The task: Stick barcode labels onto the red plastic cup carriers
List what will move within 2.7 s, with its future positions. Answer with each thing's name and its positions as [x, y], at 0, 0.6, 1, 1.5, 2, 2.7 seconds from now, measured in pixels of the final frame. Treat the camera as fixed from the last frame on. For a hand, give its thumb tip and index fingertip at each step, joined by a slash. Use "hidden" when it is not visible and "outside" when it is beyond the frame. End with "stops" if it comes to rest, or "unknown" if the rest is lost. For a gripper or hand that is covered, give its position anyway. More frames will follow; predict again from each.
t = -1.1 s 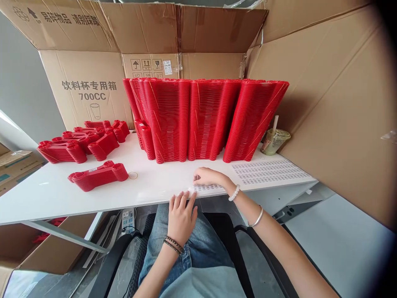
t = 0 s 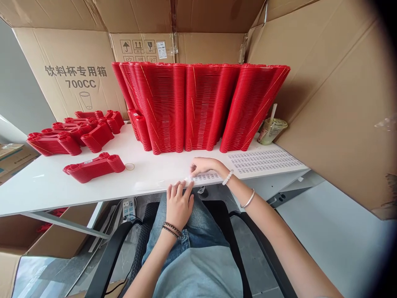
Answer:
right hand: [190, 178]/[193, 177] [193, 178]/[192, 177] [197, 175]/[185, 164] [200, 169]/[191, 153] [201, 178]/[188, 158] [205, 170]/[190, 152]

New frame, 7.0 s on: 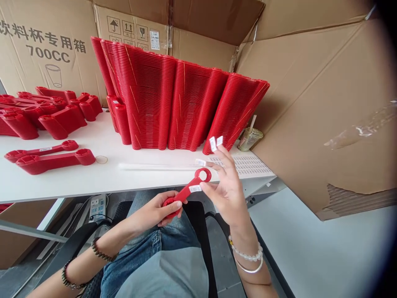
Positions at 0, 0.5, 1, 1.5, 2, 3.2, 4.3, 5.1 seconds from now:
bunch of red cup carriers: [185, 194] [183, 196] [183, 196] [183, 196] [178, 192] [181, 202] [174, 193] [172, 192]
white barcode label: [195, 189] [189, 192] [189, 193] [189, 192] [183, 186] [179, 197] [166, 181] [163, 179]
white barcode label: [201, 162] hidden hidden hidden hidden hidden [188, 188] [183, 187]
white barcode label: [213, 144] [199, 145] [197, 146] [193, 149] hidden hidden hidden hidden
white barcode label: [220, 142] [204, 146] [201, 148] [201, 148] hidden [230, 137] [193, 157] hidden
left hand: [186, 200]/[185, 205] [186, 200]/[185, 206] [186, 201]/[185, 207] [186, 200]/[185, 206] [183, 195]/[181, 202] [185, 212]/[181, 215] [186, 197]/[181, 203] [183, 195]/[181, 200]
right hand: [203, 180]/[214, 148] [194, 185]/[200, 150] [194, 184]/[197, 150] [194, 184]/[194, 154] [183, 184]/[178, 159] [198, 175]/[215, 148] [192, 181]/[195, 159] [188, 179]/[185, 163]

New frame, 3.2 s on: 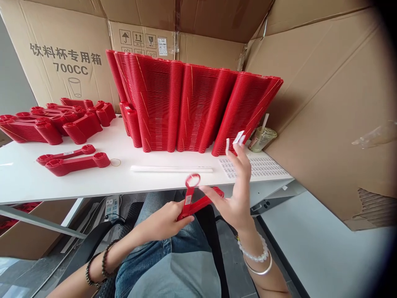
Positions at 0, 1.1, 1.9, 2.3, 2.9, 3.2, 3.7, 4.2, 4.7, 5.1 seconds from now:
bunch of red cup carriers: [191, 205] [184, 195] [182, 194] [177, 189] [187, 196] [181, 190] [179, 188] stops
white barcode label: [189, 199] [176, 184] [173, 181] [165, 177] [181, 191] [173, 180] [170, 180] stops
white barcode label: hidden [197, 191] [192, 190] [188, 182] [190, 191] [178, 180] [176, 179] stops
white barcode label: hidden hidden hidden hidden hidden [202, 177] [192, 187] stops
white barcode label: [241, 138] [202, 159] hidden hidden hidden [213, 153] [199, 164] [198, 165] [207, 158] [216, 153]
left hand: [195, 216]/[191, 218] [196, 200]/[191, 206] [193, 198]/[191, 203] [186, 193]/[188, 197] [184, 208]/[181, 212] [188, 199]/[189, 204] [186, 195]/[187, 199] [187, 196]/[188, 199] [186, 195]/[187, 197] [186, 195]/[186, 200]
right hand: [208, 178]/[225, 150] [202, 184]/[205, 162] [197, 182]/[195, 166] [198, 168]/[213, 150] [208, 169]/[220, 152] [204, 177]/[215, 157] [195, 183]/[202, 171] [195, 182]/[201, 168] [194, 178]/[193, 164] [193, 176]/[203, 155]

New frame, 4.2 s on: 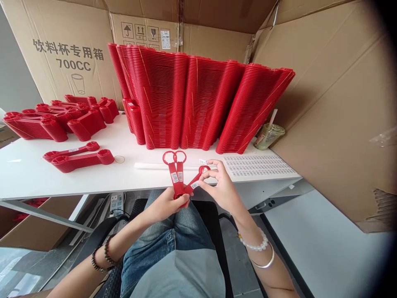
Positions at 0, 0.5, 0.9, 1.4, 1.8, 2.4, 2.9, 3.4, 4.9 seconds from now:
bunch of red cup carriers: [182, 185] [180, 184] [181, 184] [183, 184] [183, 184] [181, 184] [180, 183] [180, 183] [171, 154]
white barcode label: [174, 177] [171, 175] [172, 176] [175, 178] [176, 178] [173, 176] [172, 176] [171, 175] [163, 156]
white barcode label: [195, 185] [192, 182] [194, 183] [196, 185] [184, 177] [181, 175] [180, 175] [179, 174] hidden
white barcode label: [203, 162] [213, 156] [222, 150] [236, 141] [209, 173] [195, 184] [193, 183] [193, 181] hidden
left hand: [191, 194]/[193, 197] [191, 193]/[192, 194] [191, 193]/[190, 198] [188, 199]/[191, 199] [190, 199]/[193, 201] [190, 195]/[192, 196] [189, 193]/[192, 195] [189, 194]/[191, 195] [183, 163]/[186, 165]
right hand: [200, 180]/[206, 166] [199, 175]/[198, 161] [197, 174]/[208, 152] [219, 167]/[235, 145] [212, 172]/[212, 168] [198, 181]/[201, 184] [197, 177]/[200, 178] [196, 170]/[204, 158] [211, 160]/[208, 158]

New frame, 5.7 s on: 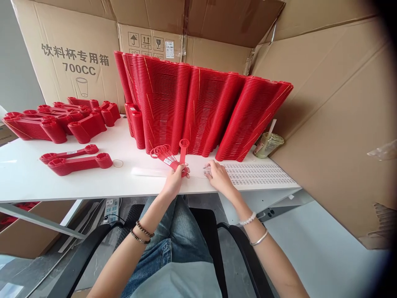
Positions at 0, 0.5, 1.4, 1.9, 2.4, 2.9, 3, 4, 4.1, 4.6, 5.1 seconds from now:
bunch of red cup carriers: [174, 161] [174, 161] [187, 178] [183, 191] stops
white barcode label: [167, 161] [167, 161] [179, 175] [175, 185] [175, 187] [176, 187] [176, 187] [175, 188] [175, 187] stops
white barcode label: hidden hidden [205, 182] [196, 191] [197, 192] [196, 192] [196, 192] [196, 193] [195, 193] [198, 194] [196, 191]
white barcode label: hidden hidden [214, 160] [206, 168] hidden hidden hidden hidden hidden hidden hidden
left hand: [184, 163]/[186, 165] [185, 164]/[186, 165] [196, 187]/[198, 188] [192, 200]/[197, 202] [192, 202]/[196, 204] [194, 201]/[197, 205] [194, 201]/[197, 204] [193, 202]/[195, 206] [193, 202]/[193, 209] [192, 207]/[199, 209] [192, 204]/[198, 205]
right hand: [208, 173]/[205, 168] [209, 174]/[205, 162] [209, 176]/[226, 149] [201, 186]/[210, 159] [202, 186]/[210, 160] [200, 186]/[207, 161] [201, 186]/[207, 162] [202, 188]/[202, 164] [201, 189]/[199, 165] [205, 176]/[217, 155] [215, 173]/[228, 156]

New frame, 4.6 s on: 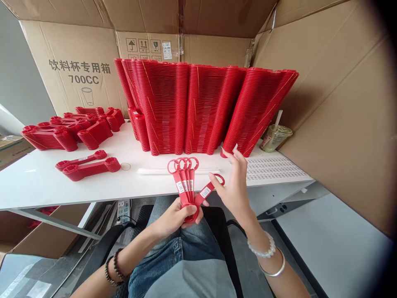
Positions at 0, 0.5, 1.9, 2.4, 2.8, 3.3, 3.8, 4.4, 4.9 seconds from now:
bunch of red cup carriers: [189, 190] [187, 190] [193, 191] [191, 191] [192, 192] [192, 192] [191, 191] [188, 190] [200, 211]
white barcode label: [180, 187] [178, 187] [184, 188] [184, 187] [184, 189] [185, 190] [182, 189] [176, 189] [193, 206]
white barcode label: [205, 192] [202, 189] hidden [196, 188] [198, 190] [198, 191] [196, 188] [192, 186] hidden
left hand: [199, 205]/[206, 206] [199, 202]/[205, 203] [202, 206]/[203, 208] [198, 203]/[202, 209] [200, 207]/[203, 212] [201, 207]/[203, 212] [200, 205]/[204, 209] [197, 206]/[203, 208] [204, 246]/[206, 239]
right hand: [211, 173]/[221, 152] [220, 170]/[232, 152] [209, 188]/[211, 172] [207, 188]/[214, 162] [205, 191]/[218, 159] [205, 192]/[214, 161] [205, 191]/[212, 157] [201, 184]/[218, 154] [218, 168]/[211, 159]

